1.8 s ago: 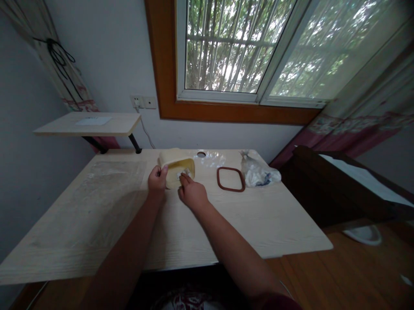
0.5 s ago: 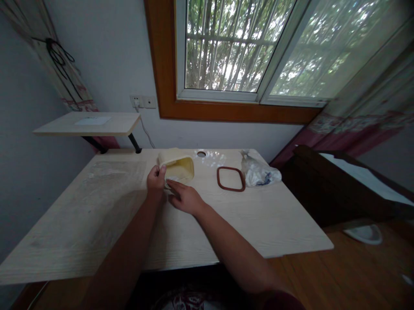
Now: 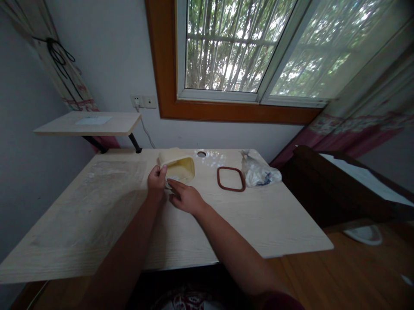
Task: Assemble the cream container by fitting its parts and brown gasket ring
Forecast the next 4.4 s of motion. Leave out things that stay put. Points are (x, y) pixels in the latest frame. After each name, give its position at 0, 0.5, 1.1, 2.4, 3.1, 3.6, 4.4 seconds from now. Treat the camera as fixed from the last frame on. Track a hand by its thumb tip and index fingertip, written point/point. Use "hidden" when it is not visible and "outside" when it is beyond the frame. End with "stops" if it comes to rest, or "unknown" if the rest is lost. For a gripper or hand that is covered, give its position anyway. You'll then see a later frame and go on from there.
small white wipe: (171, 181) (172, 181) hidden hidden (183, 179) (180, 179) (170, 184)
right hand: (173, 198)/(168, 181) (176, 191)/(171, 182) (169, 179)/(171, 178) (172, 181)/(174, 180) (189, 188)/(183, 181) (182, 191)/(177, 184) (176, 199)/(169, 182)

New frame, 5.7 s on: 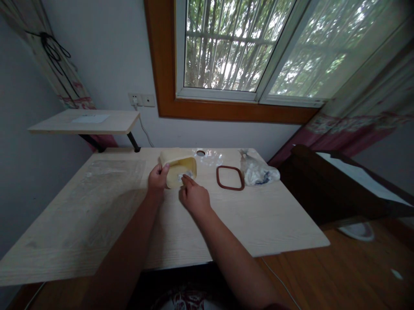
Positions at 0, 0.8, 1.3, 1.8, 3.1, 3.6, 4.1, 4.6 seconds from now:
small white wipe: (185, 176) (188, 173) (192, 169) (191, 171) (182, 179) (187, 176) (183, 178) (179, 180)
right hand: (185, 190)/(182, 177) (186, 189)/(186, 175) (187, 189)/(188, 172) (186, 191)/(188, 174) (175, 199)/(171, 182) (179, 196)/(177, 180) (177, 196)/(173, 182) (174, 197)/(171, 181)

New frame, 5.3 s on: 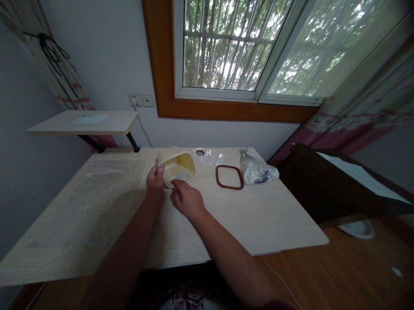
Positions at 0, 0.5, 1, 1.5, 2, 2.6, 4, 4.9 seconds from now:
cream plastic container: (176, 165) (181, 166) (182, 165) (186, 164) (188, 165) (190, 166) (192, 163) (188, 164)
small white wipe: (181, 177) (191, 175) (193, 172) (197, 167) (197, 167) (194, 166) hidden (195, 173)
left hand: (161, 164)/(166, 168) (161, 164)/(172, 164) (167, 165)/(163, 166) (172, 168)/(168, 175) (178, 171)/(170, 178) (181, 175)/(173, 179) (181, 173)/(175, 178) (175, 170)/(171, 177)
right hand: (177, 194)/(172, 181) (181, 189)/(178, 182) (185, 186)/(181, 183) (192, 184)/(189, 179) (193, 185)/(189, 175) (194, 187)/(192, 170) unknown

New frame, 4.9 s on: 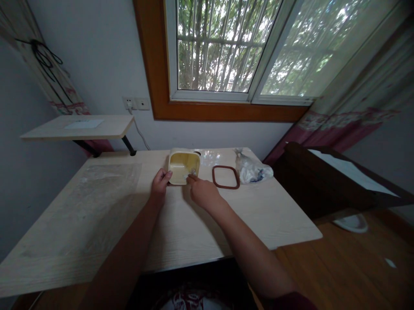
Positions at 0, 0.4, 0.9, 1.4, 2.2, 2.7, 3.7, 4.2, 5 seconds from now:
small white wipe: (191, 175) (175, 179) (183, 178) (192, 177) (193, 177) (193, 176) (189, 178) (192, 176) (183, 178)
right hand: (194, 187)/(187, 180) (180, 193)/(174, 177) (186, 191)/(183, 176) (185, 191)/(184, 177) (187, 191)/(186, 177) (187, 191)/(185, 177) (183, 193)/(182, 178) (188, 191)/(186, 178) (182, 194)/(178, 178)

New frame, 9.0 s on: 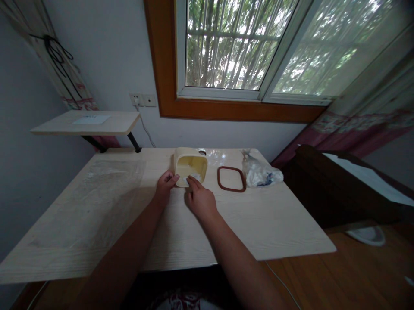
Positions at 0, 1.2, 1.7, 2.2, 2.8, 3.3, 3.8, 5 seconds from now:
right hand: (190, 194)/(187, 178) (191, 194)/(187, 178) (183, 189)/(182, 183) (179, 179)/(181, 184) (178, 176)/(180, 176) (178, 176)/(183, 175) unknown

